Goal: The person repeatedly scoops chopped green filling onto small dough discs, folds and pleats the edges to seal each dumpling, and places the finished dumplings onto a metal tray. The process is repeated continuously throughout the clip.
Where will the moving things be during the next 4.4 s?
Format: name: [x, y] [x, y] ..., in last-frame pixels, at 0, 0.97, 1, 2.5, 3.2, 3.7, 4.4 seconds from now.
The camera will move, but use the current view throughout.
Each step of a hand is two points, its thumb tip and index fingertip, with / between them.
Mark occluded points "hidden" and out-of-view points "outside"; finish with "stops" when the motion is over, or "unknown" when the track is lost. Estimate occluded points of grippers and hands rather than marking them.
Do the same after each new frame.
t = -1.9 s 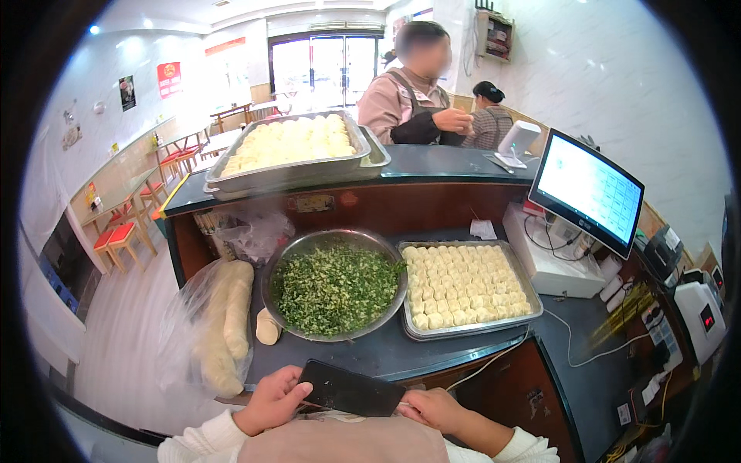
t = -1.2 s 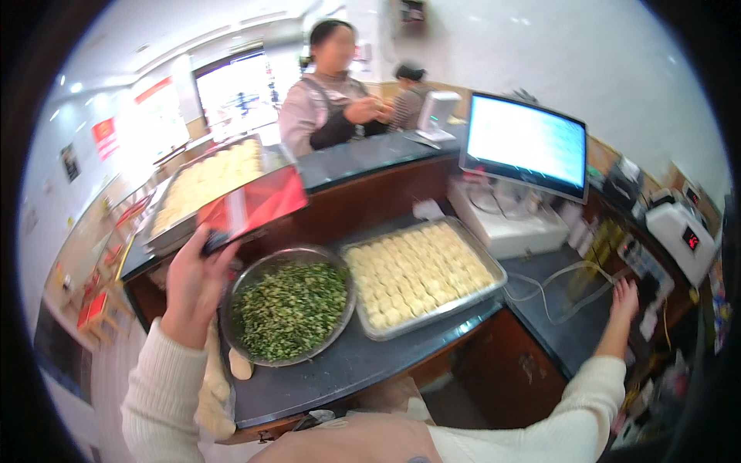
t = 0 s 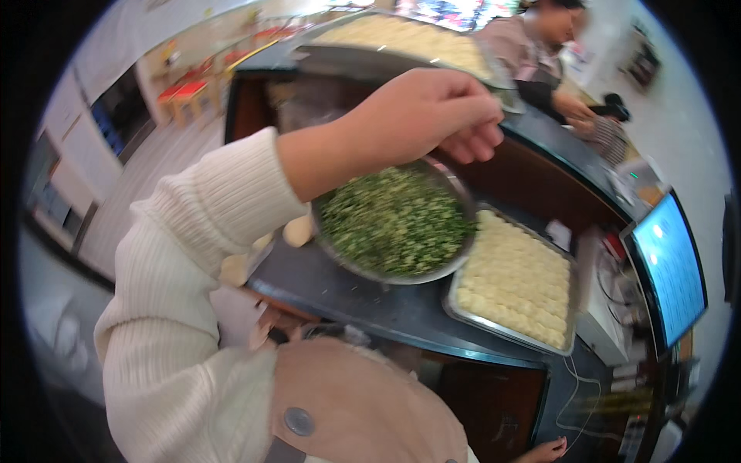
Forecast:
metal spoon: hidden [415, 247] [414, 244] [409, 269] [414, 260] [415, 263] [400, 250]
dumpling wrapper: hidden [279, 227] [277, 228] [265, 244] [317, 226] [345, 227] [374, 231]
left hand: [483, 102]/[483, 120] [281, 220]/[282, 219] [278, 219]/[282, 220] [252, 221]/[278, 226] [305, 200]/[327, 204] [334, 204]/[354, 207] [359, 212]/[378, 213]
right hand: [564, 435]/[562, 435] [418, 240]/[418, 238] [415, 236]/[415, 233] [410, 266]/[409, 262] [443, 261]/[431, 264] [449, 270]/[435, 271] [418, 275]/[415, 268]

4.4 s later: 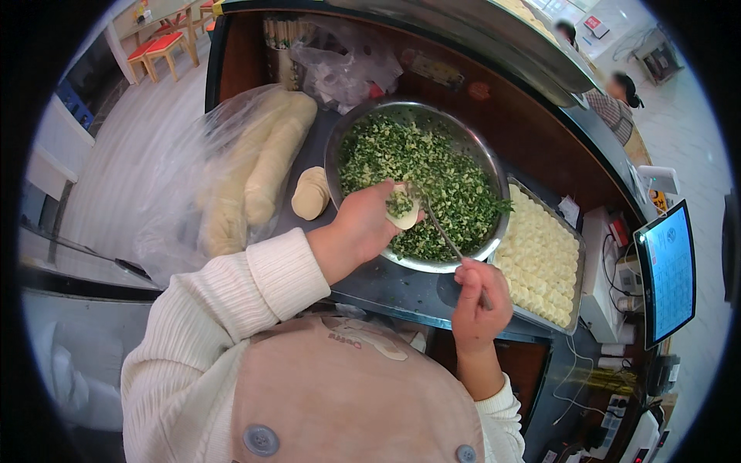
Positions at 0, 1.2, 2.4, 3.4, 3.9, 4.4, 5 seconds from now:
metal spoon: [447, 241] [446, 244] [424, 269] stops
dumpling wrapper: [402, 206] [404, 200] [430, 233] [435, 279] [443, 290] [423, 302] [419, 249]
left hand: [385, 182]/[407, 185] [388, 172]/[410, 177] [420, 206]/[444, 217] [459, 295]/[471, 280] [441, 263]/[466, 261] [427, 269]/[463, 268] [416, 293]/[434, 227]
right hand: [466, 271]/[462, 262] [473, 266]/[470, 261] [434, 243]/[441, 239] [465, 282]/[473, 245] [437, 316]/[438, 232] [455, 263]/[402, 238] [465, 240]/[423, 217]

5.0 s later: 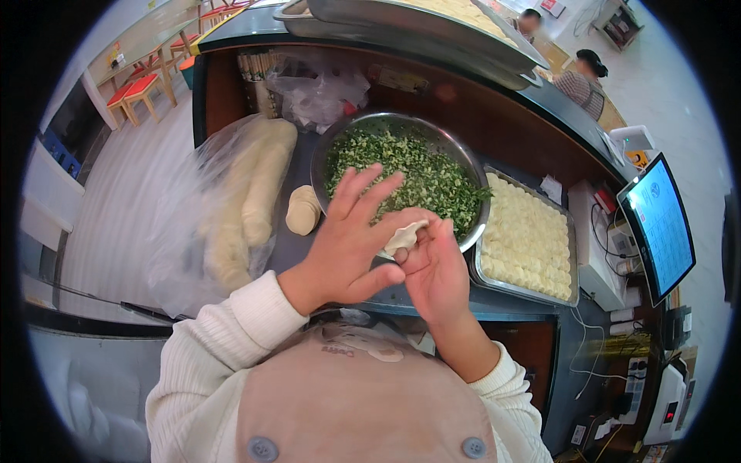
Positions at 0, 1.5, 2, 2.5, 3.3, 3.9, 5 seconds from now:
metal spoon: [416, 261] [416, 261] [416, 261] [416, 261] [416, 261] [416, 261] [429, 239]
dumpling wrapper: [404, 238] [424, 248] [419, 257] [435, 263] [564, 291] [574, 279] hidden
left hand: [406, 275]/[415, 218] [419, 269]/[416, 255] [429, 286]/[429, 236] [414, 290]/[420, 234] [313, 246]/[309, 232] [312, 247]/[304, 236] [298, 214]/[309, 214]
right hand: [444, 223]/[404, 211] [423, 260]/[425, 251] [432, 268]/[434, 246] [455, 258]/[448, 257] [571, 287]/[571, 291] [571, 276]/[575, 273] [433, 240]/[428, 233]

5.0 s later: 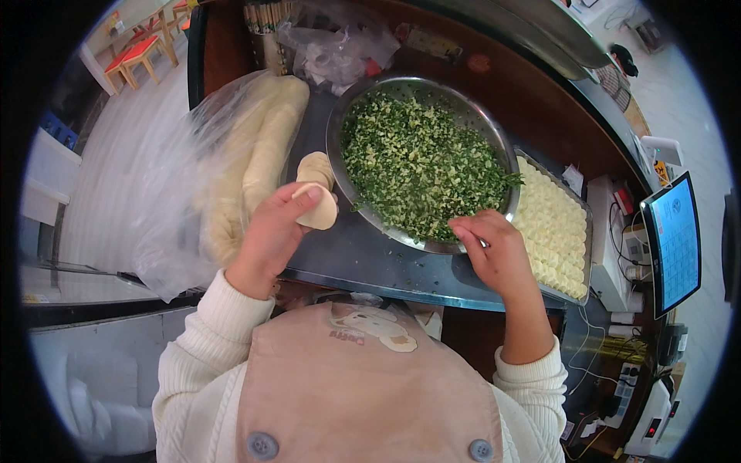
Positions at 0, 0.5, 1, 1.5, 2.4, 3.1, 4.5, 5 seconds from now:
metal spoon: [461, 230] [467, 225] [442, 235] [466, 212] [470, 218] [467, 232] hidden hidden
dumpling wrapper: [316, 206] [322, 182] [418, 189] [416, 186] [398, 164] [408, 174] [455, 271] [461, 276]
left hand: [309, 188]/[321, 187] [305, 157]/[335, 157] [404, 164]/[425, 166] [400, 159]/[423, 159] [381, 138]/[407, 141] [391, 143]/[417, 149] [484, 288]/[486, 256] [494, 285]/[499, 268]
right hand: [462, 229]/[457, 221] [496, 221]/[478, 221] [447, 264]/[448, 251] [500, 230]/[487, 223] [483, 244]/[488, 239] [454, 228]/[460, 221] [487, 275]/[502, 263] [494, 277]/[497, 235]

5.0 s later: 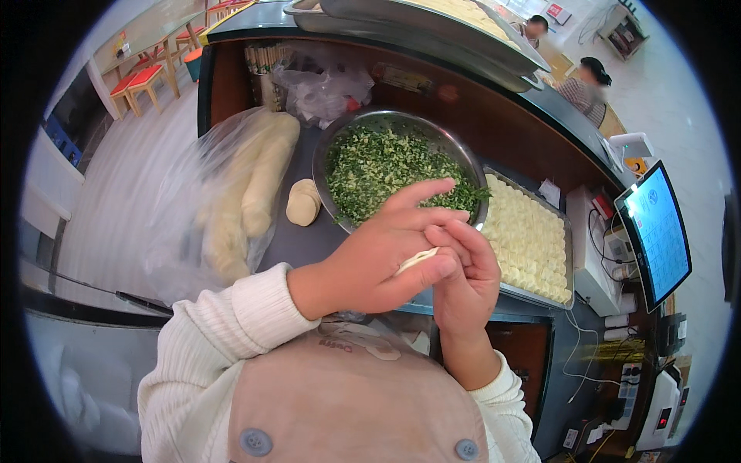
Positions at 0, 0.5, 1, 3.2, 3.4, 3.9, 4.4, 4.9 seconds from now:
dumpling wrapper: [418, 259] [423, 266] [408, 266] [420, 243] [417, 246] [432, 264] [568, 275] [561, 280]
left hand: [444, 261]/[454, 253] [420, 244]/[446, 242] [406, 237]/[445, 227] [433, 284]/[435, 243] [425, 282]/[431, 239] [409, 286]/[422, 232] [346, 229]/[341, 194] [331, 229]/[328, 203]
right hand: [448, 259]/[446, 223] [426, 279]/[403, 213] [430, 231]/[387, 214] [431, 256]/[433, 248] [426, 261]/[435, 245] [454, 262]/[446, 259] [576, 272]/[574, 277] [564, 278]/[564, 286]

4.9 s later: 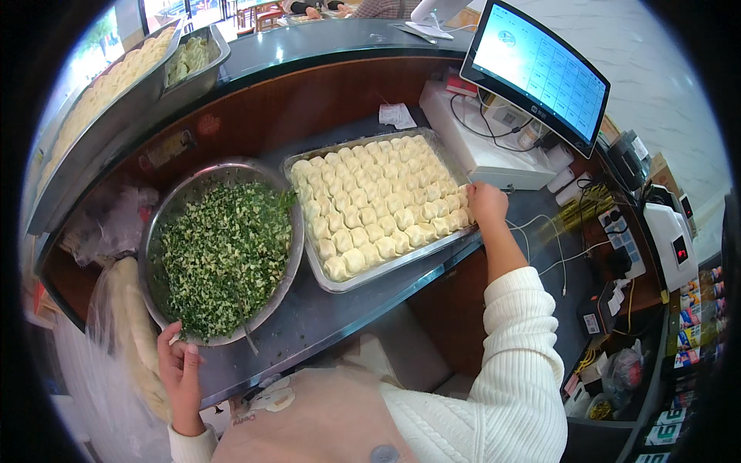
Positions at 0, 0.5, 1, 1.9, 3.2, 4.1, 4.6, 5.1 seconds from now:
metal spoon: [248, 336] [248, 336] [248, 336] [244, 313] [232, 314] [237, 313] [229, 337] [238, 363]
dumpling wrapper: hidden hidden [182, 326] [159, 354] [195, 308] [189, 350] [231, 347] [228, 347]
left hand: [192, 346]/[177, 324] [176, 355]/[170, 341] [199, 336]/[185, 332] [151, 346]/[157, 339] [172, 298]/[186, 285] [168, 338]/[179, 326] [209, 336]/[223, 320] [207, 336]/[219, 319]
right hand: [467, 187]/[474, 194] [490, 171]/[494, 180] [341, 281]/[330, 259] [256, 307]/[254, 305] [273, 328]/[262, 322] [266, 308]/[260, 304] [262, 333]/[254, 330] [280, 369]/[265, 365]

